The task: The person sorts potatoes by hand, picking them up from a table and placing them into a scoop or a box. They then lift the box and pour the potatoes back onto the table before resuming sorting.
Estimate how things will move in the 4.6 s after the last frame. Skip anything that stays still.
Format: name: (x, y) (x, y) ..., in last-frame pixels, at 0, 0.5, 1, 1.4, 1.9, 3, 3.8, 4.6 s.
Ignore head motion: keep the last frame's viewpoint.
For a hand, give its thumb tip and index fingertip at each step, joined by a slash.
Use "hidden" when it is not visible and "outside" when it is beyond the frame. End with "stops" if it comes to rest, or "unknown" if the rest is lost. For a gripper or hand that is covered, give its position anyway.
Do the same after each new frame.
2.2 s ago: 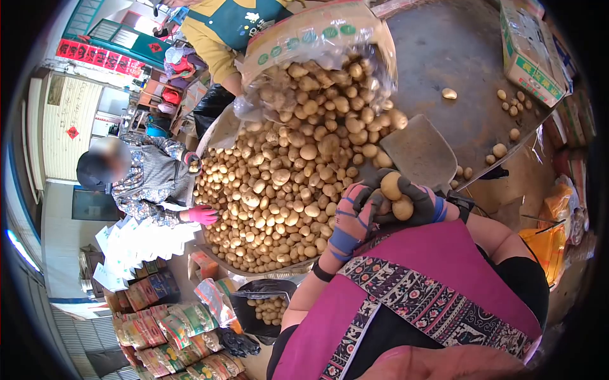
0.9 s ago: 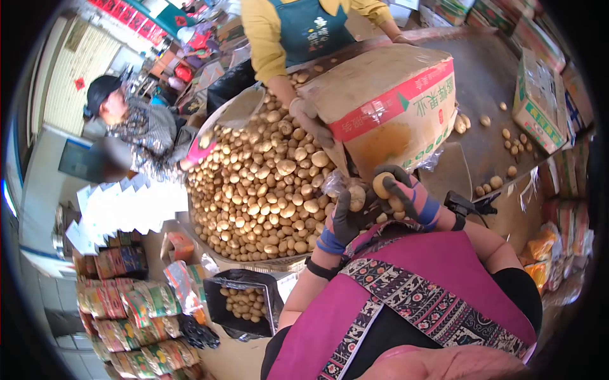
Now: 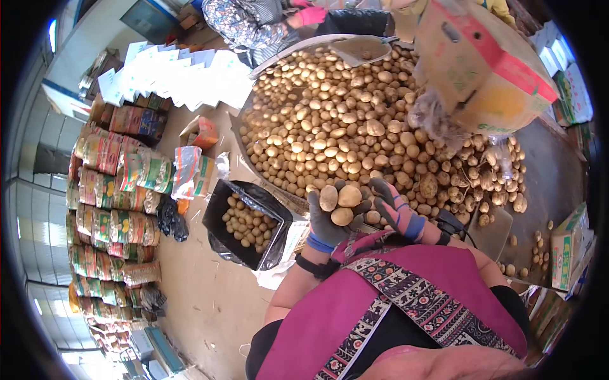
box lined with black plastic: (249, 226) (249, 226) (238, 224) (247, 224) (258, 230) (248, 216) (241, 217) (233, 218)
handful of small potatoes: (340, 203) (214, 243) hidden hidden hidden hidden hidden hidden
left hand: (307, 193)/(341, 183) (220, 239)/(203, 225) (196, 238)/(195, 235) (231, 241)/(225, 249) (239, 248)/(237, 253) (238, 242)/(232, 246) (235, 241)/(235, 244) (229, 239)/(224, 242)
right hand: (377, 206)/(373, 183) (366, 225)/(361, 212) (342, 222)/(340, 212) (282, 227)/(283, 213) (275, 217)/(275, 201) (270, 209)/(272, 187) (241, 216)/(232, 205) (263, 228)/(259, 228)

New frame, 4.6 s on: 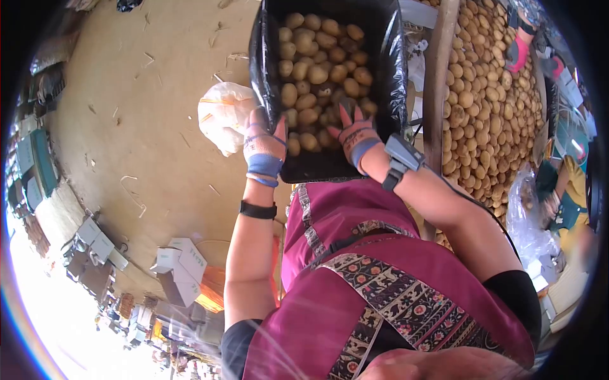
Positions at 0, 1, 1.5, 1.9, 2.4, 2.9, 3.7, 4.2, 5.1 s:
box lined with black plastic: (326, 87) (369, 86) stops
small oval potato: hidden (420, 172) (432, 205) (427, 186) (399, 172) (424, 190) (416, 214) (417, 202) (422, 216)
small yellow potato: hidden hidden hidden (424, 180) (409, 149) hidden hidden hidden hidden
left hand: (283, 116)/(263, 109) (359, 103)/(350, 90) (368, 147)/(372, 119) (422, 178)/(425, 153) (331, 64)/(304, 33) (342, 84)/(326, 50) (318, 85)/(311, 64) (324, 103)/(314, 87) (332, 82)/(317, 51)
right hand: (350, 141)/(331, 123) (438, 165)/(415, 146) (428, 211)/(430, 194) (444, 184)/(429, 172) (404, 164)/(410, 137) (422, 204)/(429, 179) (429, 206)/(410, 199) (432, 194)/(415, 187) (433, 176)/(409, 177)

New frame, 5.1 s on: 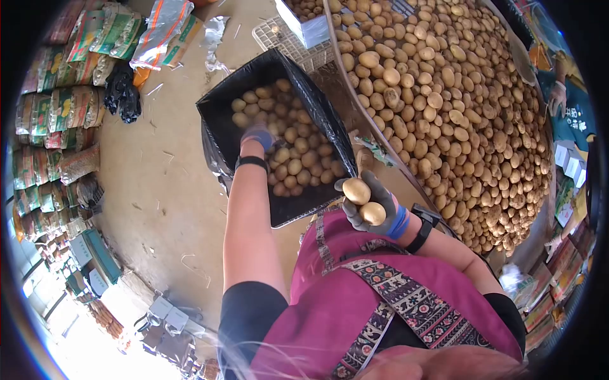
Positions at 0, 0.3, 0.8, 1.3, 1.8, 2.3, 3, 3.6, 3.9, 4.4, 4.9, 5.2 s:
gray scoop: hidden hidden (489, 267) (489, 267) (489, 267) (489, 267) (489, 267) (489, 267) (489, 267) (492, 266) (522, 276) (516, 268)
small oval potato: (373, 214) (379, 205) (405, 247) (478, 286) (482, 324) (425, 351) hidden hidden hidden hidden hidden hidden
small oval potato: (356, 191) (361, 181) (398, 220) (489, 264) (490, 321) (421, 363) hidden hidden hidden hidden hidden hidden
small round potato: hidden (294, 141) (285, 169) hidden hidden hidden (488, 267) (480, 175) hidden hidden hidden hidden
rough round potato: hidden hidden hidden hidden hidden hidden hidden hidden hidden hidden (492, 200) (519, 239)
left hand: (281, 134)/(262, 115) (299, 162)/(292, 119) (260, 172)/(273, 145) (378, 236)/(379, 221) (450, 271)/(457, 263) (448, 277)/(451, 275) (481, 269)/(491, 261) (477, 181)/(480, 167) (499, 157)/(510, 142) (498, 172)/(507, 152) (494, 205)/(496, 190) (527, 240)/(523, 228)
right hand: (370, 173)/(341, 186) (376, 175)/(356, 165) (418, 206)/(387, 209) (499, 265)/(493, 250) (488, 326)/(491, 319) (425, 357)/(426, 352) (485, 275)/(494, 259) (487, 252)/(497, 252) (465, 279)/(469, 286) (475, 279)/(469, 277) (501, 293)/(505, 294) (490, 285)/(497, 279)

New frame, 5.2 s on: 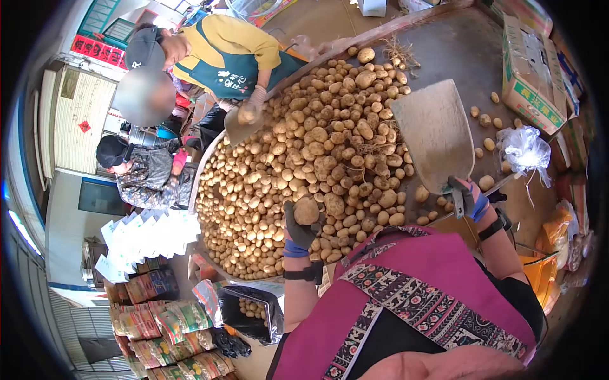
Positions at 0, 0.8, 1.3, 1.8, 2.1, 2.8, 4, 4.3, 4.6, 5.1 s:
gray scoop: (435, 136) (446, 159) (491, 190) (495, 186) (479, 179) (468, 177) (419, 178) (424, 178) (459, 192) (470, 206)
rough round potato: (305, 211) (459, 297) (510, 322) hidden hidden hidden hidden hidden hidden hidden
long brown potato: hidden hidden hidden hidden hidden hidden (429, 198) (436, 205) (462, 225) (463, 238)
large dirt-speckled potato: hidden hidden hidden hidden hidden hidden (331, 171) (417, 187) (460, 201) (461, 213)
smooth oval potato: hidden hidden hidden hidden hidden hidden hidden (419, 123) (448, 155) (487, 210)
large pale potato: hidden hidden hidden hidden hidden hidden (437, 125) (437, 125) (437, 125) (446, 147)
left hand: (294, 208)/(303, 199) (427, 220)/(429, 215) (470, 221)/(468, 228) (475, 219)/(473, 227) (438, 239)/(442, 232) (346, 219)/(330, 192) (343, 181)/(328, 162) (383, 133)/(375, 120) (426, 142)/(433, 127) (444, 131)/(448, 119)
right hand: (453, 191)/(447, 177) (437, 223)/(437, 208) (515, 330)/(514, 325) (514, 286)/(514, 274) (464, 238)/(469, 225) (478, 214)/(472, 211) (442, 224)/(440, 213) (445, 222)/(442, 207) (467, 246)/(467, 236) (466, 259)/(469, 248)

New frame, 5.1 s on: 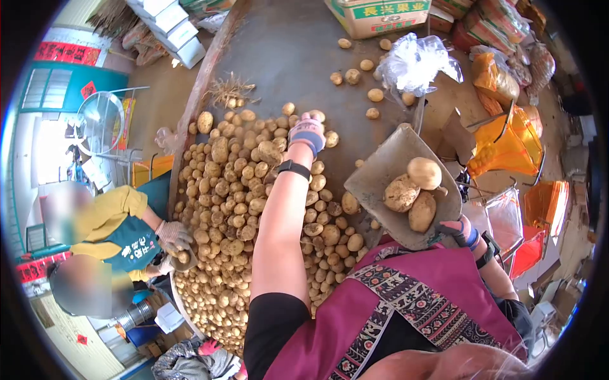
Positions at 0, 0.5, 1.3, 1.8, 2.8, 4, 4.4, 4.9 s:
gray scoop: (404, 186) (418, 183) (428, 208) (439, 212) (434, 204) (532, 160) (528, 132) (370, 179)
long brown potato: (422, 212) (426, 206) (440, 229) (454, 226) (445, 222) hidden hidden hidden
large dirt-speckled potato: (402, 193) (408, 185) (418, 214) (433, 216) (423, 209) hidden hidden hidden
smooth oval potato: (424, 173) (443, 188) (443, 204) (454, 206) (445, 198) hidden hidden hidden
large pale potato: (336, 147) (366, 169) (420, 243) (452, 245) (443, 247) hidden hidden hidden
large oval potato: hidden hidden (397, 207) (436, 247) (427, 241) hidden hidden hidden
left hand: (321, 133)/(316, 116) (347, 158)/(344, 145) (374, 203)/(371, 180) (339, 244)/(331, 222) (399, 212)/(403, 179) (381, 227)/(382, 212) (306, 227)/(285, 217) (344, 248)/(326, 231)
right hand: (442, 227)/(435, 214) (441, 222)/(436, 207) (458, 241)/(441, 214) (467, 243)/(452, 218) (461, 233)/(452, 210) (537, 164)/(533, 162) (531, 156)/(523, 153) (412, 199)/(400, 198)

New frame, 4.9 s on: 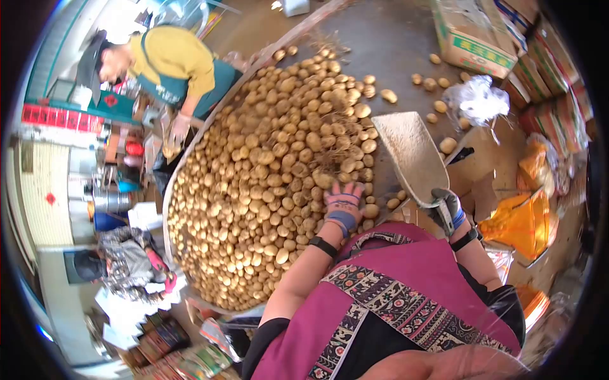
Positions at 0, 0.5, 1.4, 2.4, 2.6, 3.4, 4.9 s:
gray scoop: (412, 157) (381, 157) (423, 149) (432, 155) (435, 157) (465, 232) (420, 136)
large knobbed potato: hidden hidden hidden (378, 94) (404, 113) (540, 314) hidden
left hand: (359, 207)/(353, 184) (281, 158)/(268, 150) (353, 190)/(344, 167) (370, 105)/(372, 80) (401, 126)/(401, 98) (538, 290)/(544, 276) (314, 158)/(304, 144)
right hand: (437, 190)/(427, 186) (407, 182)/(398, 177) (447, 179)/(442, 178) (452, 197)/(448, 196) (452, 199)/(448, 196) (455, 256)/(457, 247) (448, 172)/(444, 171)

